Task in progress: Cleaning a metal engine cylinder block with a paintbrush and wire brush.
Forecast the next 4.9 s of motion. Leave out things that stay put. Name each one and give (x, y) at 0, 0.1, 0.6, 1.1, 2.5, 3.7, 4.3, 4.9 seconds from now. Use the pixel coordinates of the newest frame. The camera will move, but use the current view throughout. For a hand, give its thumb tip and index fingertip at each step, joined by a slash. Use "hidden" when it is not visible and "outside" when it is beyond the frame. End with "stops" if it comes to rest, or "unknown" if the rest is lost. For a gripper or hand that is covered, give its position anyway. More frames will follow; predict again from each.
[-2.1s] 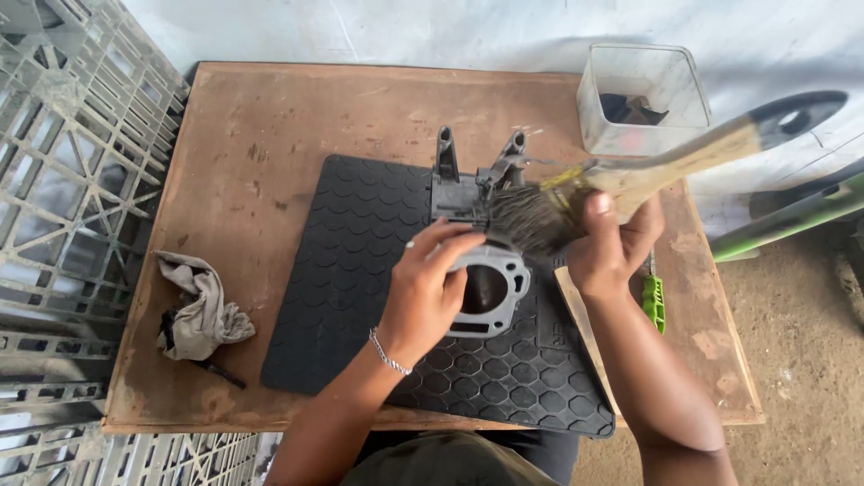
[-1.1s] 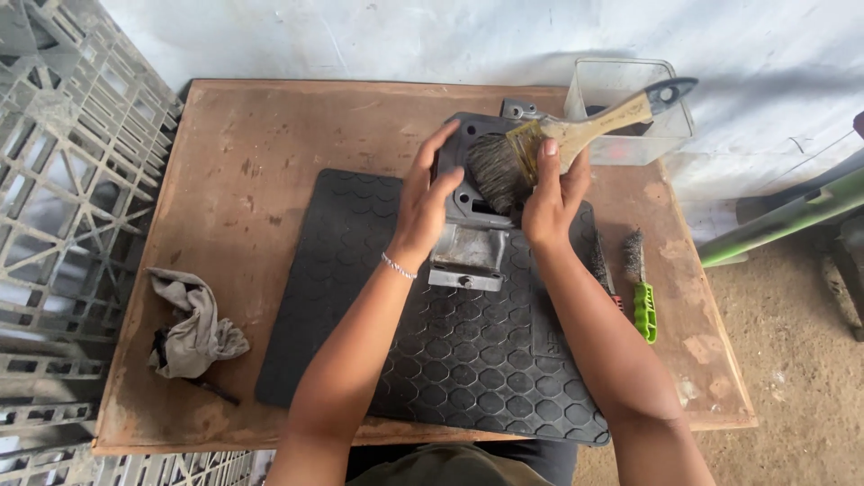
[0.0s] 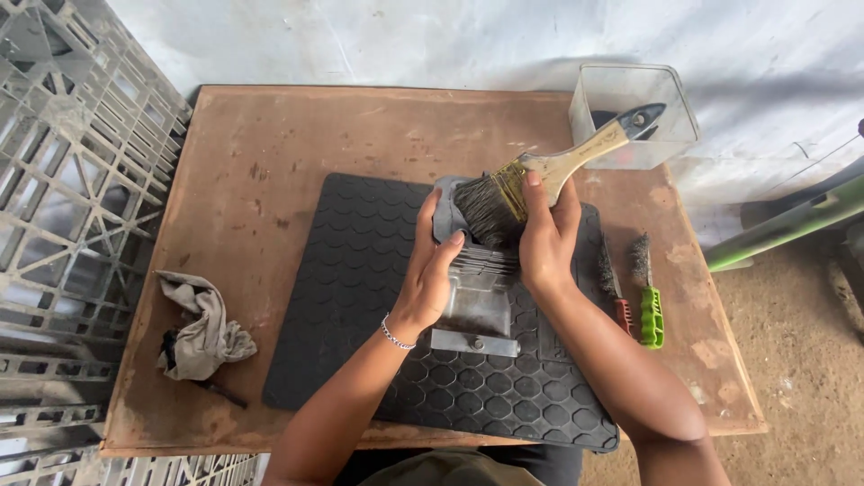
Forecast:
wooden-handled paintbrush: (558, 167) (555, 165) (554, 167) (547, 259) (545, 245) (550, 254) (531, 258) (531, 251)
left hand: (463, 229)/(442, 181) (461, 225)/(442, 179) (441, 213)/(433, 179) (430, 224)/(431, 202) (438, 237)/(431, 210) (436, 246)/(430, 222) (443, 241)/(462, 240) (440, 234)/(457, 239)
right hand: (530, 180)/(551, 155) (532, 178)/(547, 151) (523, 184)/(527, 163) (512, 265)/(519, 263) (514, 285)/(515, 272) (516, 286)/(516, 264) (507, 284)/(502, 273) (504, 274)/(504, 264)

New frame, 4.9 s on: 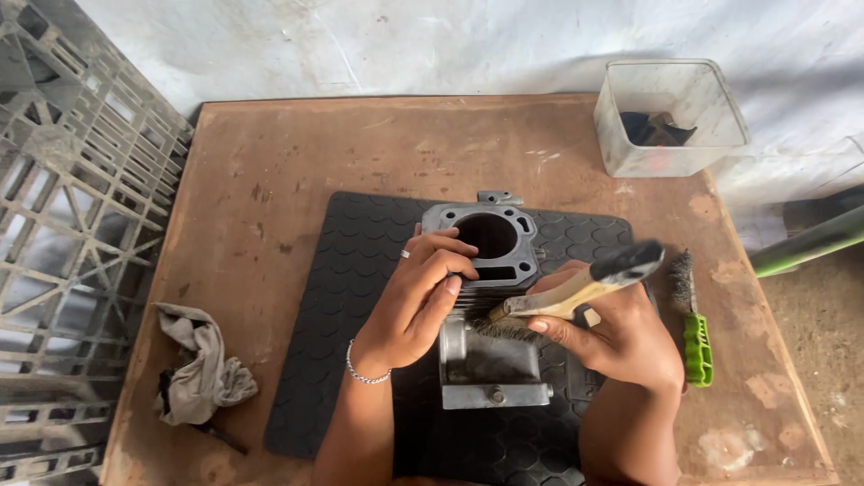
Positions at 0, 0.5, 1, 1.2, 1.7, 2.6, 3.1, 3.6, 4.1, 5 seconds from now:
wooden-handled paintbrush: (564, 294) (560, 291) (547, 314) (570, 298) (562, 304) (572, 317) (580, 314) (590, 308) (573, 312) (559, 330)
left hand: (456, 279)/(475, 280) (458, 279)/(480, 280) (460, 283)/(483, 281) (460, 286)/(482, 282) (463, 288)/(484, 283) (461, 427)/(458, 282) (461, 429)/(461, 286) stops
right hand: (533, 321)/(533, 310) (531, 327)/(533, 301) (524, 350)/(519, 316) (537, 330)/(541, 295) (530, 329)/(535, 301) (551, 362)/(549, 328) (548, 365)/(555, 324) (545, 348)/(562, 303) (528, 345)/(541, 314) (534, 376)/(535, 340)

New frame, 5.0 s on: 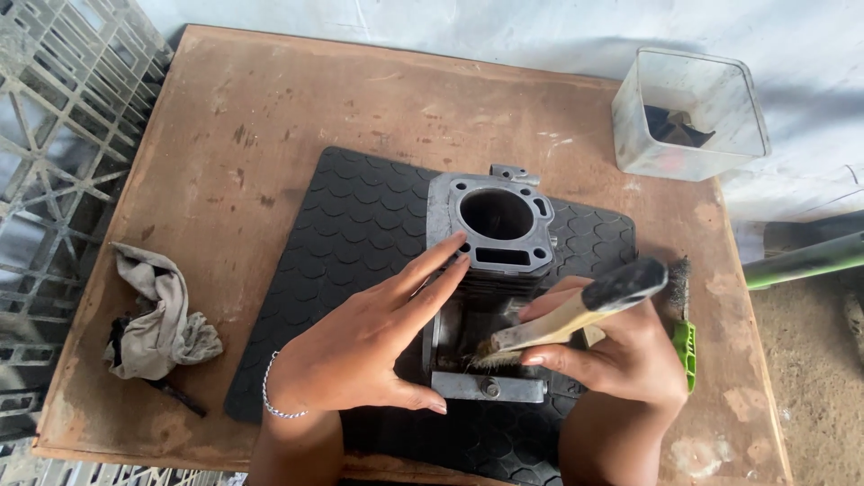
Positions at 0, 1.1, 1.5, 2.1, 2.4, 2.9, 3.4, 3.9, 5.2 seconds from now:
wooden-handled paintbrush: (564, 320) (613, 309) (576, 309) (566, 317) (616, 301) (597, 283) (592, 304) (596, 303) (570, 333)
right hand: (530, 366)/(537, 327) (547, 347)/(572, 297) (526, 339)/(540, 302) (521, 339)/(528, 304) (550, 351)/(565, 301) (541, 322)/(553, 285) (529, 337)/(540, 290) (529, 336)/(539, 289) (522, 374)/(518, 336)

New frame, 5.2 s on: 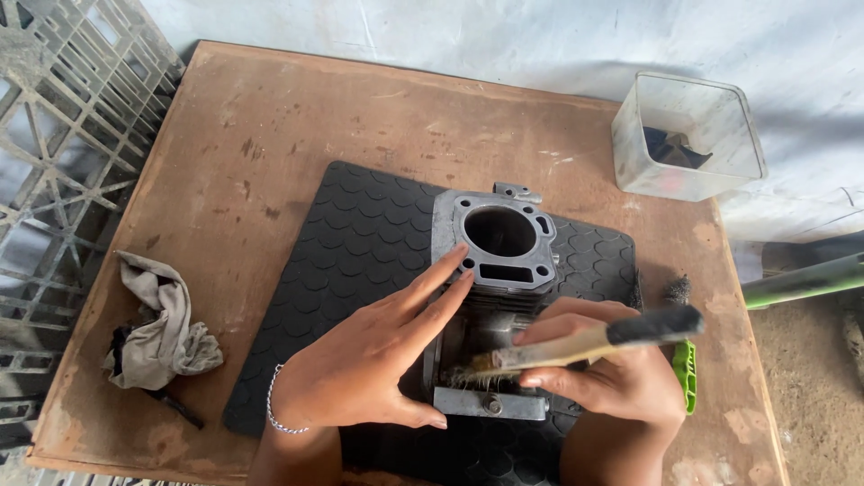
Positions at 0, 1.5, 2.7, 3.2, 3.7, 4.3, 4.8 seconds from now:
wooden-handled paintbrush: (574, 347) (604, 333) (630, 345) (592, 359) (576, 341) (569, 347) (571, 337)
right hand: (526, 387)/(522, 349) (529, 361)/(545, 315) (546, 367)/(571, 311) (521, 360)/(525, 315) (518, 356)/(524, 304) (522, 361)/(526, 318) (526, 360)/(531, 321)

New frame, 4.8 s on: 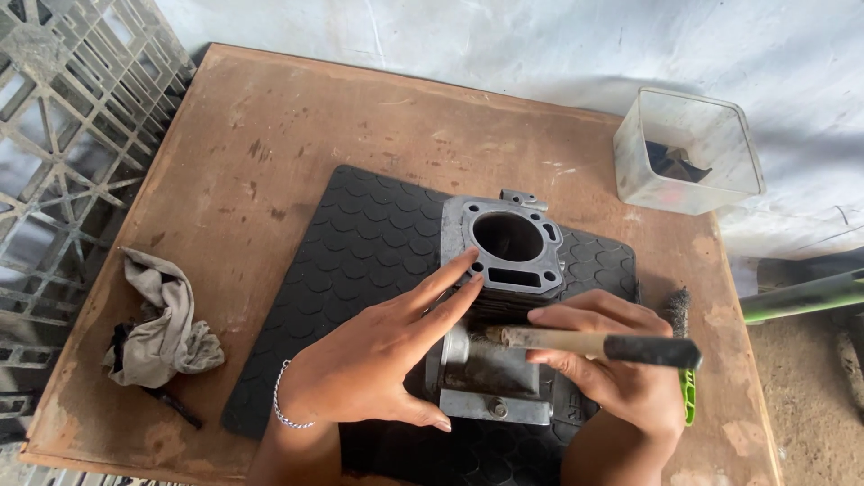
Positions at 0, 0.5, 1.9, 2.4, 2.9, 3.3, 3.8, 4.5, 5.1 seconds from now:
wooden-handled paintbrush: (578, 343) (566, 344) (592, 329) (581, 333) (573, 355) (601, 338) (641, 336) (602, 324) (634, 324)
right hand: (532, 365)/(538, 326) (531, 378)/(535, 347) (530, 353)/(553, 307) (528, 361)/(545, 321) (529, 375)/(528, 348) (551, 376)/(564, 337) (558, 354)/(586, 318) (551, 371)/(564, 334) (573, 378)/(583, 336)

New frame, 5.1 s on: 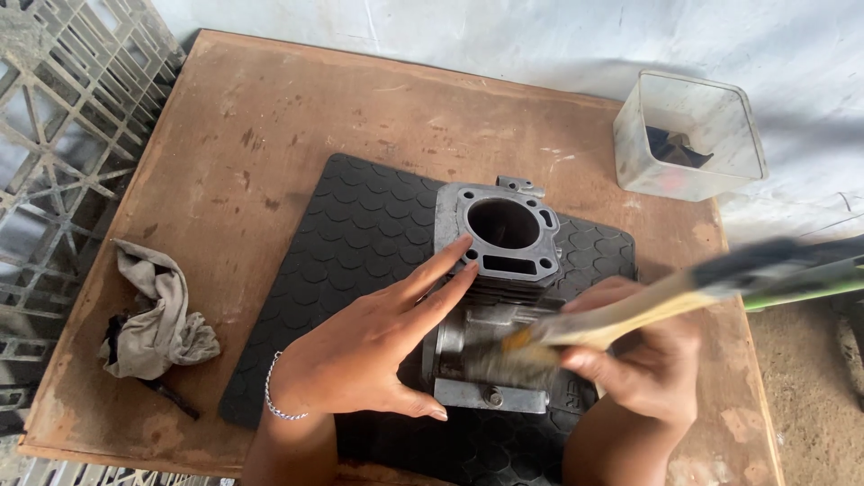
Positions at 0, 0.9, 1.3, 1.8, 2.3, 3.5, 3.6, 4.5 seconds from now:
wooden-handled paintbrush: (628, 311) (592, 318) (568, 325) (630, 352) (648, 343) (633, 330) (618, 314) (593, 325)
right hand: (567, 367)/(577, 324) (526, 340)/(548, 300) (535, 378)/(538, 339) (565, 392)/(570, 337) (556, 353)/(594, 319) (550, 345)/(574, 304) (549, 363)/(569, 311) (532, 349)/(549, 312)

